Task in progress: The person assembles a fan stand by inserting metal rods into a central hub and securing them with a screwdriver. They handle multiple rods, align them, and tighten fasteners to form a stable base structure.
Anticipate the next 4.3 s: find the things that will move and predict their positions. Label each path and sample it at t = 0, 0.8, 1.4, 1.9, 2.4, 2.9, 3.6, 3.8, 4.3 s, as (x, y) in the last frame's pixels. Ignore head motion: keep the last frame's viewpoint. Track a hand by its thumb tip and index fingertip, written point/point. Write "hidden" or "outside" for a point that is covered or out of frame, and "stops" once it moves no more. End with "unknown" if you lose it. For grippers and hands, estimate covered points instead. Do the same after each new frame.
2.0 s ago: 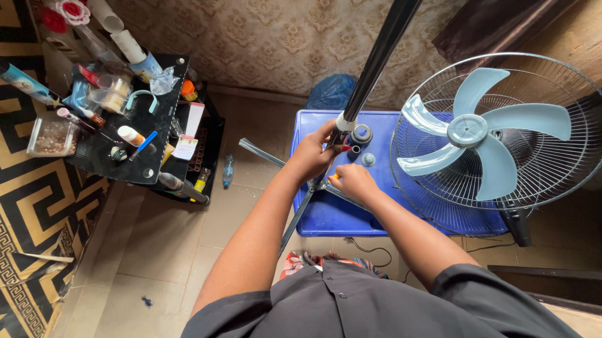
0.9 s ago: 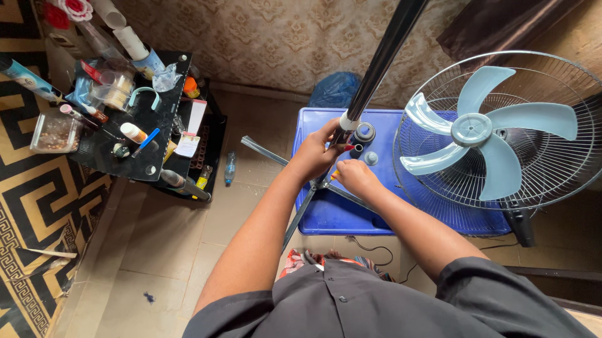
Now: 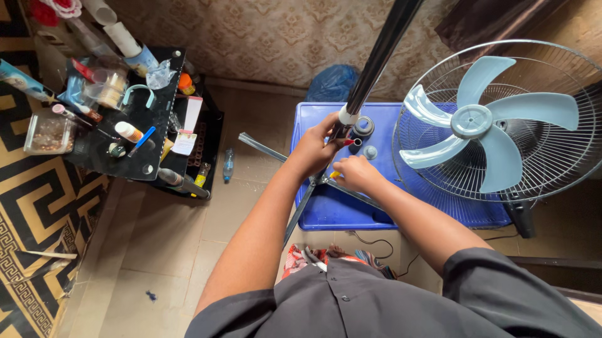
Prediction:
black fan stand pole with metal cross base: (346, 118) (343, 117) (343, 124) (344, 126) (338, 128) (337, 127) (335, 125) (334, 124) (313, 124)
yellow-handled screwdriver: (334, 175) (363, 152) (384, 153) (356, 177) (338, 165) (329, 185) (330, 185) (334, 182) (359, 188)
small silver screw: hidden (359, 173) (359, 173) hidden hidden hidden hidden (326, 184) hidden
left hand: (343, 142)/(348, 113) (339, 140)/(345, 113) (340, 144)/(348, 115) (341, 144)/(346, 118) (338, 146)/(342, 118) (339, 145)/(344, 119) (337, 147)/(340, 122) (333, 146)/(340, 122) (325, 146)/(331, 124)
right hand: (338, 180)/(339, 173) (363, 155)/(363, 153) (377, 151)/(380, 155) (355, 180)/(358, 176) (331, 169)/(331, 167) (329, 187)/(326, 177) (330, 187)/(326, 175) (330, 184)/(328, 178) (351, 193)/(355, 190)

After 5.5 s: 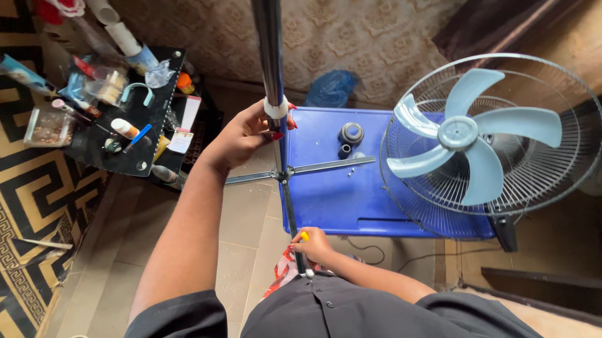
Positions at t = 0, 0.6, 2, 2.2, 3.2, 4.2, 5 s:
black fan stand pole with metal cross base: (276, 109) (313, 129) (319, 135) (320, 134) (324, 135) stops
yellow-handled screwdriver: (305, 236) (300, 249) (323, 181) (321, 184) (316, 191) (322, 189) (322, 185)
left hand: (283, 138)/(293, 108) (312, 153)/(325, 129) (317, 157)/(321, 131) (316, 156)/(322, 132) stops
right hand: (293, 247)/(296, 243) (287, 256)/(290, 253) (316, 186)/(315, 181) stops

